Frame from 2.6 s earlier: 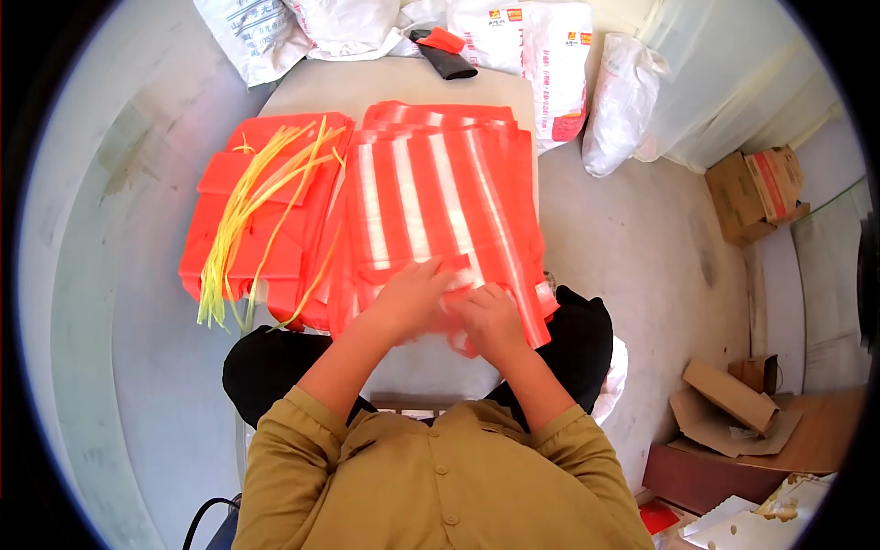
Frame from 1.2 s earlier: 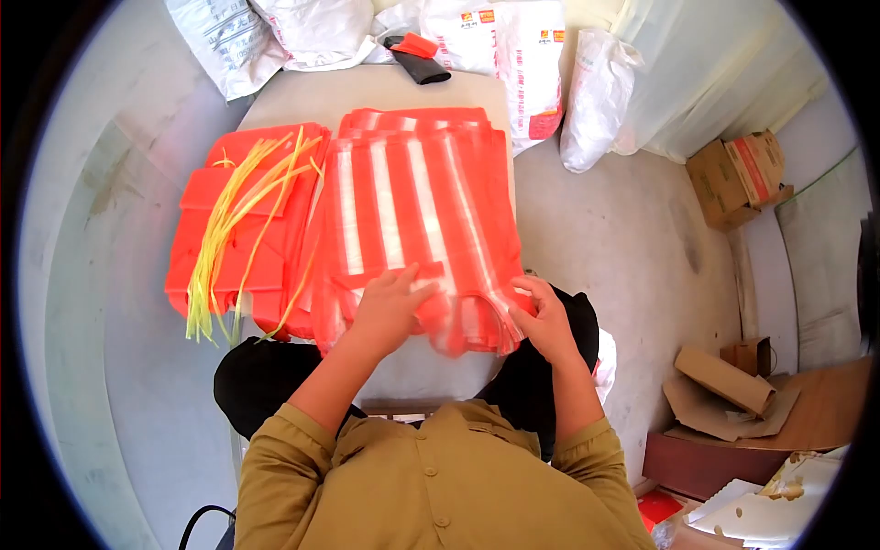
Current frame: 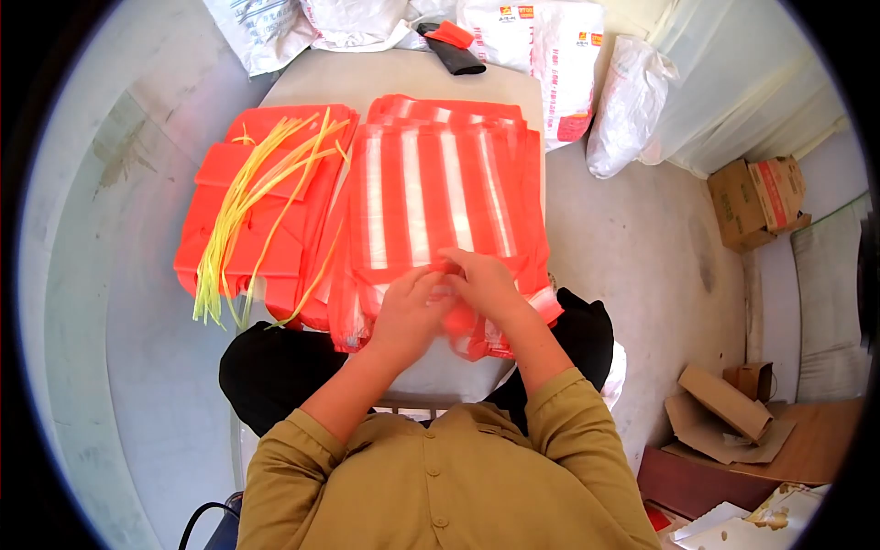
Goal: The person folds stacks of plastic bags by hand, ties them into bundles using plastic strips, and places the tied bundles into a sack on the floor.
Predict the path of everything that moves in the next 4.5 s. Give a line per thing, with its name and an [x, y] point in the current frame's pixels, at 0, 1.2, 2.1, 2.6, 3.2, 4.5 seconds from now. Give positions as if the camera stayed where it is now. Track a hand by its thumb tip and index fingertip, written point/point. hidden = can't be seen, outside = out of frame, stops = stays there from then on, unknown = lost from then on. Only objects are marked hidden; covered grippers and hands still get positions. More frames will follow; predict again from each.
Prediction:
red and white striped plastic bag bundle: [435, 213] [432, 212] [428, 228] [429, 224] [439, 228] [441, 238]
left hand: [436, 308]/[454, 294] [422, 293]/[433, 271] [373, 271]/[365, 267] [371, 265]/[362, 255] [355, 292]/[367, 268] [364, 229]/[357, 232]
right hand: [451, 275]/[444, 253] [469, 289]/[455, 272] [463, 245]/[468, 249] [483, 289]/[475, 270] [514, 286]/[506, 269] [517, 233]/[521, 228]

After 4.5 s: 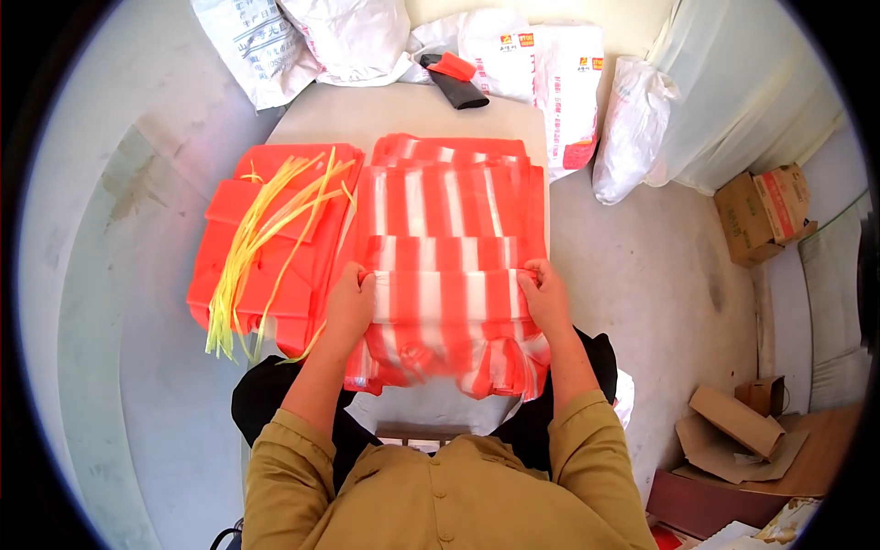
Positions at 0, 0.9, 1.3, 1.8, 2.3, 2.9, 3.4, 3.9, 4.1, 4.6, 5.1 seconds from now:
red and white striped plastic bag bundle: [445, 282] [444, 300] [446, 303] [444, 306] [444, 308] [436, 293] [434, 289] [438, 288] [465, 271] [440, 325] [431, 327]
left hand: [370, 274]/[363, 277] [370, 320]/[369, 309] [368, 347]/[372, 321] [366, 353]/[373, 334] [361, 303]/[357, 304] [367, 286]/[352, 268] [418, 314]/[417, 278] [390, 308]/[397, 287] [399, 325]/[405, 300] [430, 385]/[413, 330] [426, 393]/[414, 341]
right hand: [520, 275]/[525, 268] [525, 297]/[526, 290] [535, 338]/[533, 312] [530, 331]/[525, 313] [529, 281]/[525, 280] [507, 277]/[513, 253] [443, 306]/[428, 279] [511, 288]/[495, 271] [544, 256]/[541, 231] [459, 341]/[468, 303] [436, 342]/[438, 300]

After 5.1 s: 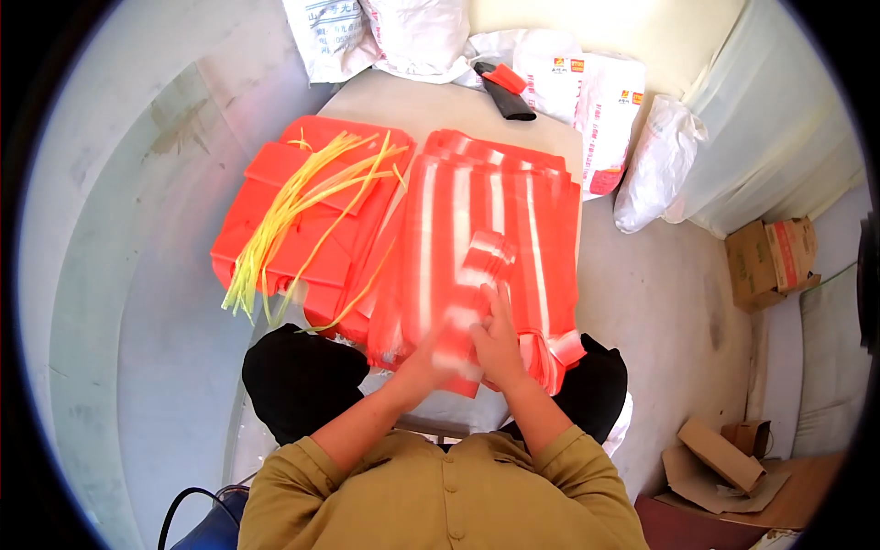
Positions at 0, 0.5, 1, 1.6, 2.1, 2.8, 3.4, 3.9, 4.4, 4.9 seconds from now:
red and white striped plastic bag bundle: [470, 311] [472, 310] [476, 313] [483, 323] [484, 326] [479, 327] [501, 307] stops
yellow plastic tying strip: [384, 261] [384, 261] [384, 261] [384, 261] [384, 261] [408, 280] [458, 280] [524, 309] [512, 296] [485, 279]
left hand: [459, 373]/[450, 323] [460, 374]/[456, 331] [465, 378]/[459, 333] [476, 385]/[473, 343] [397, 328]/[392, 307] [455, 316]/[460, 320] [489, 303]/[480, 288] [472, 291]/[472, 285] [508, 311]/[518, 304] [508, 290]/[513, 285]
right hand: [473, 326]/[480, 287] [485, 265]/[482, 232] [488, 326]/[511, 290] [482, 338]/[519, 299] [483, 340]/[514, 297] [483, 328]/[481, 302] [541, 310]/[540, 288] [585, 313]/[581, 315] [527, 273]/[510, 279] [517, 306]/[517, 290]

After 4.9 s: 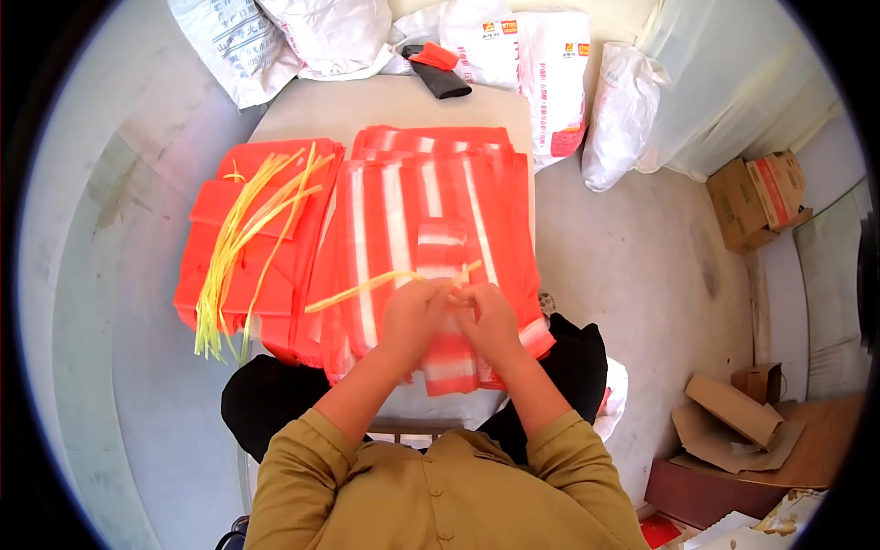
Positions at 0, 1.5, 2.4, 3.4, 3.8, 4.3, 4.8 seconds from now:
red and white striped plastic bag bundle: [445, 305] [445, 305] [444, 310] [446, 311] [446, 311] [445, 312] [402, 350]
yellow plastic tying strip: [429, 280] [430, 296] [456, 282] [441, 293] [446, 301] [444, 302] [403, 338]
left hand: [445, 294]/[451, 287] [420, 300]/[412, 303] [439, 303]/[438, 287] [438, 305]/[435, 303] [428, 298]/[425, 298] [432, 343]/[420, 316] [393, 366]/[409, 357]
right hand: [460, 308]/[457, 290] [445, 296]/[451, 299] [451, 293]/[453, 282] [448, 310]/[449, 291] [465, 314]/[464, 296] [467, 315]/[475, 285] [438, 347]/[436, 317]

